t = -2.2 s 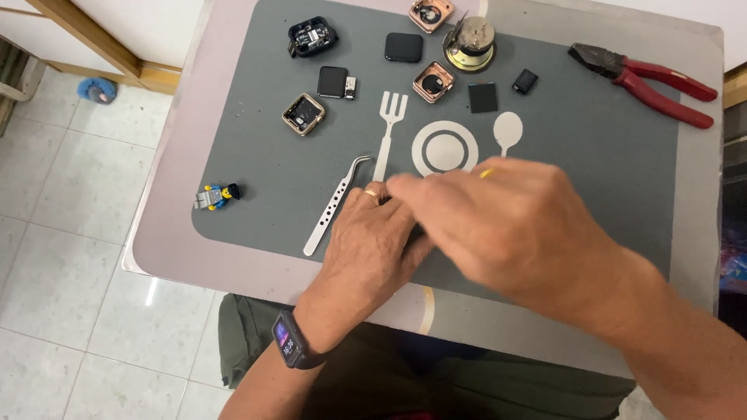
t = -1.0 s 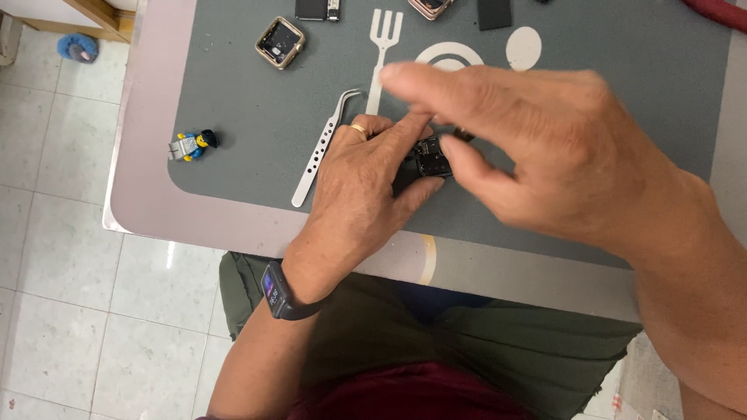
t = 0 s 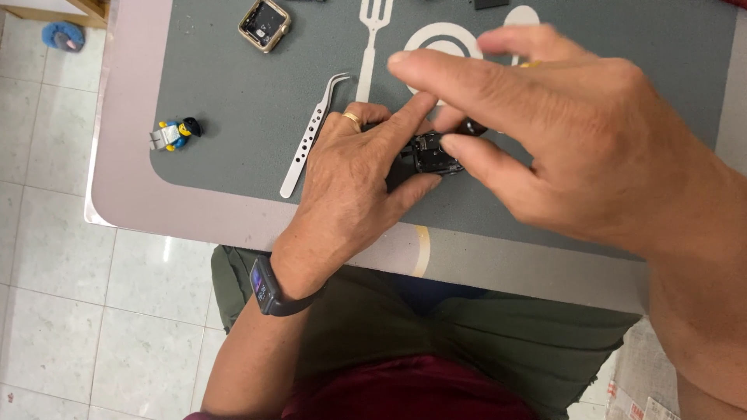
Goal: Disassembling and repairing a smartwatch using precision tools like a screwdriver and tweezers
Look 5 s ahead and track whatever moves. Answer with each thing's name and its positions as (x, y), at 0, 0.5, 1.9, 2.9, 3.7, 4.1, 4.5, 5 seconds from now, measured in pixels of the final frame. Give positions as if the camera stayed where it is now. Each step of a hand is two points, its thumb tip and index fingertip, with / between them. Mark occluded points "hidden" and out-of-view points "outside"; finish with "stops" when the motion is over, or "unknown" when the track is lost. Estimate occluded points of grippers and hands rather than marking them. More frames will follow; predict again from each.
left hand: (431, 179)/(433, 100) (435, 180)/(430, 108) (428, 182)/(431, 123) (429, 182)/(430, 112) (429, 180)/(428, 131) (432, 182)/(431, 124) (431, 180)/(429, 130) (432, 182)/(431, 100)
right hand: (459, 120)/(419, 75) (468, 112)/(414, 83) (451, 111)/(412, 108) (446, 104)/(410, 89) (451, 104)/(407, 103) (452, 104)/(419, 98) (454, 112)/(403, 96) (449, 101)/(422, 87)

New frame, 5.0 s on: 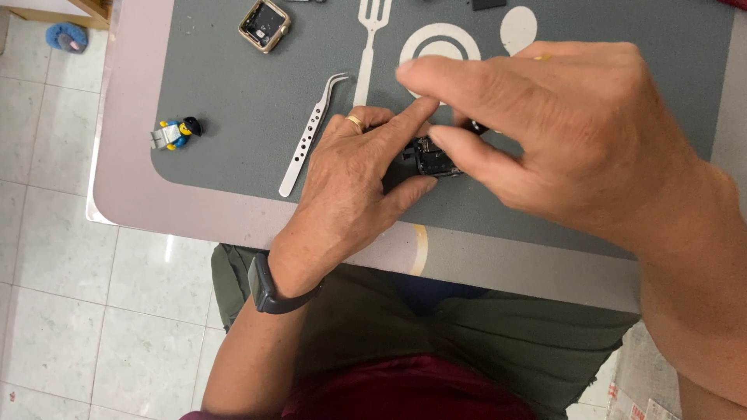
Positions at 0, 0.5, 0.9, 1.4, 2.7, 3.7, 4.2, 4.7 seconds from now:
left hand: (430, 183)/(429, 101) (430, 179)/(432, 123) (430, 183)/(430, 110) (429, 180)/(433, 116) (431, 181)/(428, 121) (431, 184)/(430, 104) (431, 179)/(424, 137) (434, 182)/(432, 112)
right hand: (447, 102)/(419, 88) (451, 99)/(413, 97) (449, 107)/(416, 91) (459, 111)/(405, 101) (455, 101)/(419, 102) (461, 105)/(428, 95) (466, 112)/(402, 109) (462, 116)/(409, 102)

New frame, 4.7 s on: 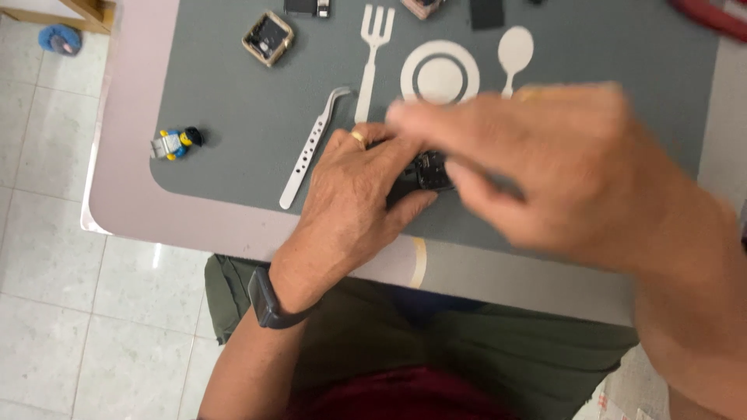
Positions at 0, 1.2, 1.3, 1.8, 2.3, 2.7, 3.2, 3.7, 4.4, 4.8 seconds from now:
black precision screwdriver: hidden (459, 161) (461, 160) (469, 156) (478, 152) (471, 157) hidden hidden hidden hidden
left hand: (432, 195)/(431, 129) (428, 199)/(428, 139) (427, 199)/(432, 136) (433, 195)/(429, 149) (432, 200)/(433, 133) (432, 198)/(436, 133) (433, 197)/(434, 141) (432, 198)/(436, 144) (437, 189)/(417, 156) (425, 193)/(412, 175)
right hand: (462, 135)/(412, 121) (472, 141)/(424, 129) (463, 127)/(429, 135) (472, 133)/(401, 130) (450, 128)/(423, 115) (461, 132)/(414, 117) (450, 128)/(420, 123) (467, 136)/(415, 124) (460, 140)/(403, 133) (481, 133)/(414, 128)

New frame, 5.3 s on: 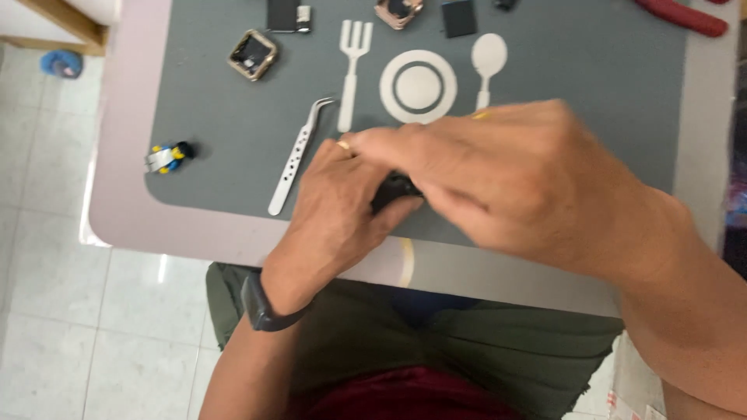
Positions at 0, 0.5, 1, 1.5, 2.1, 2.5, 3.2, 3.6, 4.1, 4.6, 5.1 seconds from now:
opened black smartwatch body: (403, 187) (420, 179) (423, 178) (418, 181) (424, 177) (424, 176) (424, 179) (422, 178) (422, 179) stops
left hand: (416, 193)/(406, 166) (416, 200)/(411, 155) (415, 202)/(413, 132) (420, 198)/(417, 136) (417, 201)/(415, 132) (418, 201)/(414, 124) (417, 203)/(416, 141) (416, 202)/(416, 142) (415, 204)/(414, 131) (418, 200)/(416, 140) (419, 196)/(407, 166)
right hand: (428, 145)/(370, 139) (439, 142)/(377, 137) (440, 128)/(403, 121) (435, 140)/(386, 139) (440, 146)/(403, 119) (441, 146)/(415, 105) (443, 147)/(388, 127) (442, 140)/(397, 133) (454, 136)/(404, 120) (431, 143)/(400, 135) (439, 149)/(378, 147)

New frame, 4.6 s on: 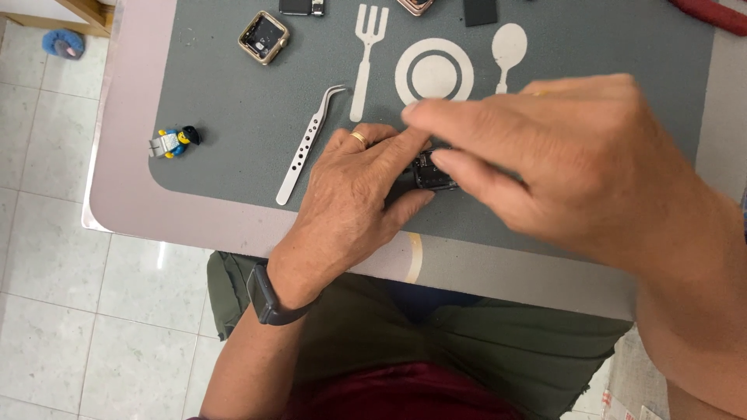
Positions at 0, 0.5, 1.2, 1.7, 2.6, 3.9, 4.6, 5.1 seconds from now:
left hand: (429, 193)/(430, 130) (430, 189)/(420, 157) (429, 192)/(427, 137) (429, 194)/(429, 125) (429, 189)/(430, 141) stops
right hand: (449, 133)/(417, 124) (458, 140)/(394, 135) (445, 126)/(408, 118) (476, 131)/(420, 114) (462, 130)/(418, 128) (453, 126)/(422, 129) (457, 125)/(417, 115) (461, 123)/(422, 127)

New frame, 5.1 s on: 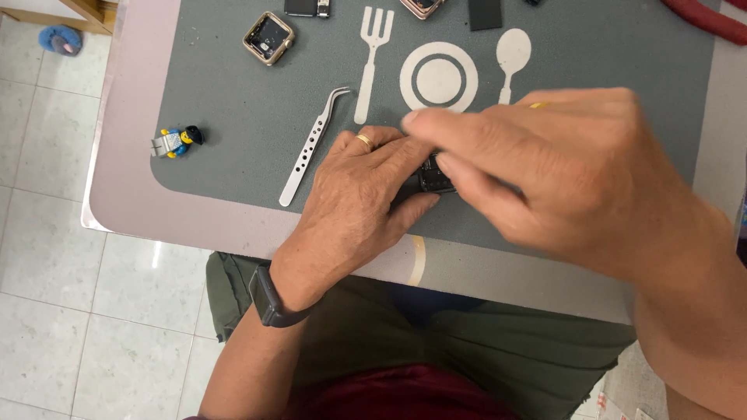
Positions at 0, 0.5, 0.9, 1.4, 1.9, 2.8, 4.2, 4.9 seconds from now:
black precision screwdriver: hidden (471, 158) (464, 159) (455, 160) hidden hidden hidden hidden
right hand: (466, 126)/(427, 129) (467, 138)/(426, 114) (466, 138)/(423, 123) (455, 133)/(416, 110) (456, 127)/(429, 116) (453, 130)/(424, 127) (465, 154)/(409, 134) (454, 128)/(422, 132)

